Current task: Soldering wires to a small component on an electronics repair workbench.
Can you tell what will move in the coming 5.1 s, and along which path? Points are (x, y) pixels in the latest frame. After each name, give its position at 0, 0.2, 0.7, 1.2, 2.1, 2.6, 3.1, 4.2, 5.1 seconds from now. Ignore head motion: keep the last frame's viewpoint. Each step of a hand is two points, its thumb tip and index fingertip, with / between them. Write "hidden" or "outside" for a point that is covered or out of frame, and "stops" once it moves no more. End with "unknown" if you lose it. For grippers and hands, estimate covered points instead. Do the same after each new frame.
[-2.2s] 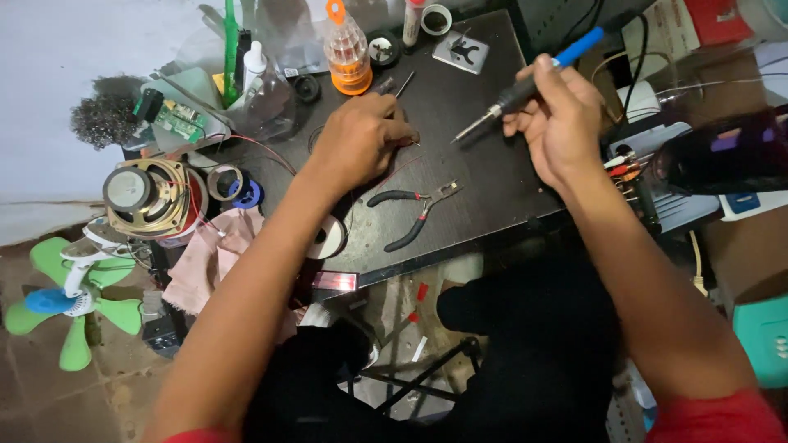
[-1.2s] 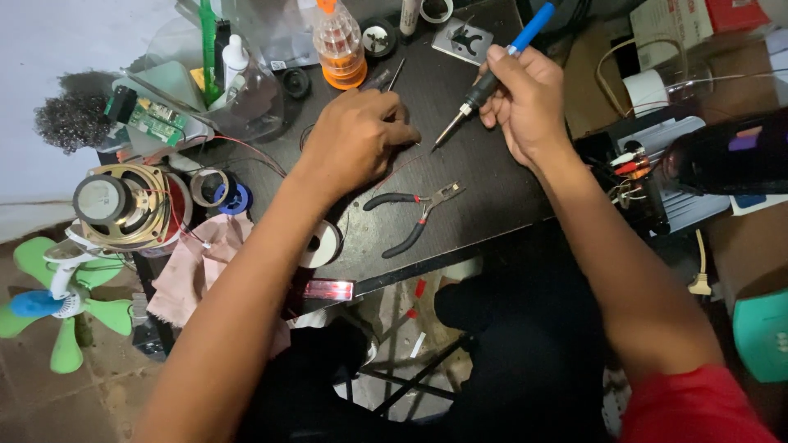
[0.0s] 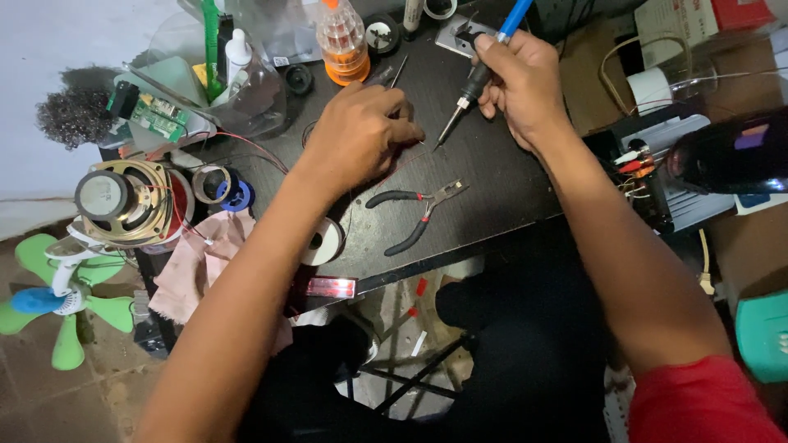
right hand: (479, 41)/(479, 62) (473, 41)/(476, 60) (471, 41)/(472, 59) (466, 41)/(468, 63) (460, 42)/(465, 64) (467, 37)/(471, 60) (467, 39)/(469, 65) (459, 41)/(464, 65) (459, 44)/(465, 67)

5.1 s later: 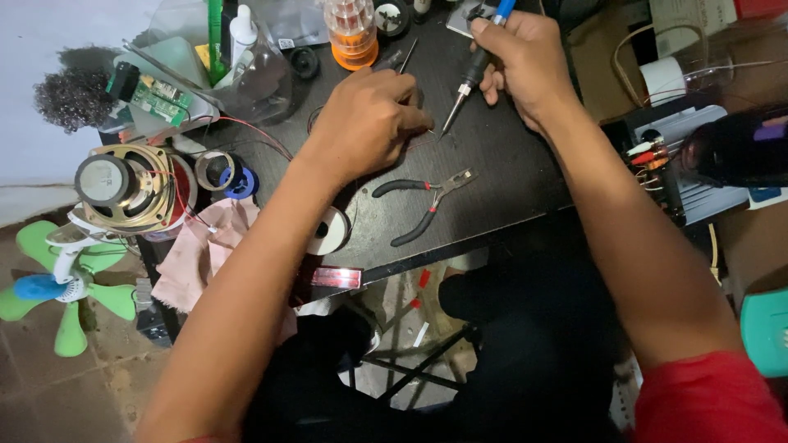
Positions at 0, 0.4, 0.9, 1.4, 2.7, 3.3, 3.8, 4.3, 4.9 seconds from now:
right hand: (472, 26)/(477, 51) (471, 25)/(476, 51) (473, 21)/(478, 48) (484, 17)/(481, 45) (475, 24)/(481, 51) (474, 25)/(479, 50) (474, 23)/(479, 50) (471, 23)/(477, 50) (489, 14)/(489, 42)

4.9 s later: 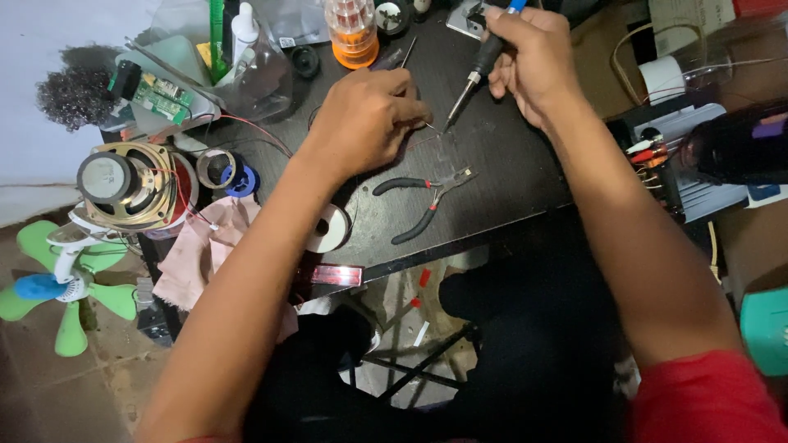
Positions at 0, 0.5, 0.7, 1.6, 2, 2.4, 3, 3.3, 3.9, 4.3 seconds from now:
blue and black soldering iron: (491, 50) (497, 50) (508, 49) (632, 24) (676, 31) (709, 37) (731, 125) (658, 141) (606, 171) (574, 184)
thin red wire: (406, 145) (406, 145) (406, 145) hidden hidden (426, 180) (420, 191) (416, 219) (409, 220) (397, 218)
short piece of solder wire: (432, 126) hidden hidden (417, 114) stops
left hand: (407, 114)/(427, 117) (390, 118)/(413, 94) (403, 117)/(407, 97) (410, 163)/(392, 163) (406, 150)/(409, 157) (409, 142)/(404, 140) (416, 194)/(426, 158) (402, 229)/(433, 215) (403, 222)/(424, 215) (385, 223)/(407, 218)
right hand: (489, 13)/(489, 41) (497, 13)/(493, 40) (511, 13)/(498, 42) outside/(628, 14) (719, 5)/(679, 22) (772, 19)/(715, 31) outside/(734, 104) (732, 131)/(665, 111) (629, 168)/(619, 157) (594, 192)/(588, 171)

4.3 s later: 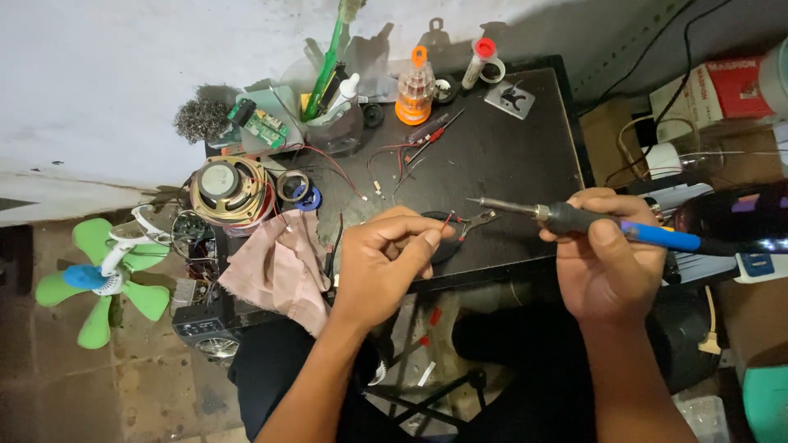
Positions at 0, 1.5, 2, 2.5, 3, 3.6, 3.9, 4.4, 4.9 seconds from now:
blue and black soldering iron: (579, 220) (556, 226) stops
right hand: (594, 227)/(589, 212) (562, 239)/(562, 219) stops

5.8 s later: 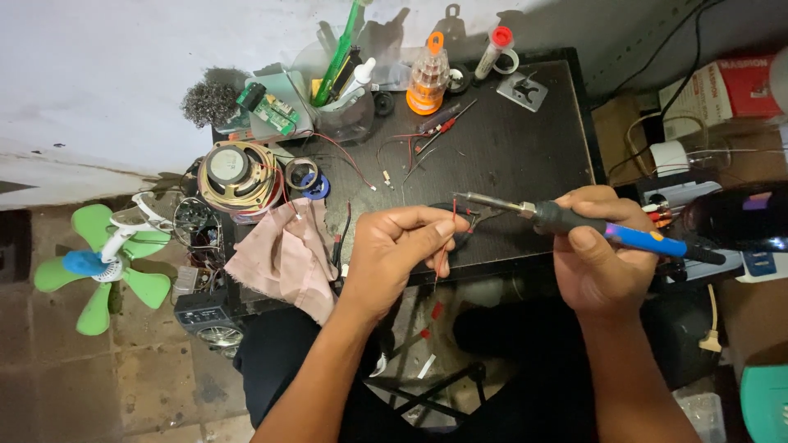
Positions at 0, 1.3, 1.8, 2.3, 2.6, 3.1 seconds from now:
thin red wire: (446, 237) (444, 237) (434, 240) stops

